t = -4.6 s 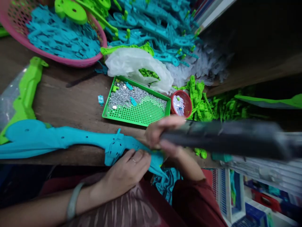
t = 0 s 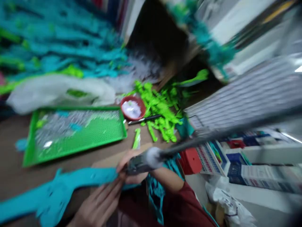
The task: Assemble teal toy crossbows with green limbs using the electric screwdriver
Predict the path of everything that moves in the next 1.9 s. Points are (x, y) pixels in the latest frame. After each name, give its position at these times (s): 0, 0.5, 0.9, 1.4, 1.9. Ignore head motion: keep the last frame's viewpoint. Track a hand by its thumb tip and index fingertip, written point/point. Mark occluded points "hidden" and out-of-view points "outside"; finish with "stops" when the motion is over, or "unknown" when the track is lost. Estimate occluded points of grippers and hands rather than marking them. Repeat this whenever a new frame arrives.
teal toy crossbow with green limbs: (55, 197) (98, 189) (123, 184) outside outside
dark grey electric screwdriver: (143, 162) (125, 146) stops
right hand: (119, 195)/(118, 174) (115, 160)/(113, 141) (133, 186)/(128, 177) (146, 215)/(145, 212) outside/(148, 222)

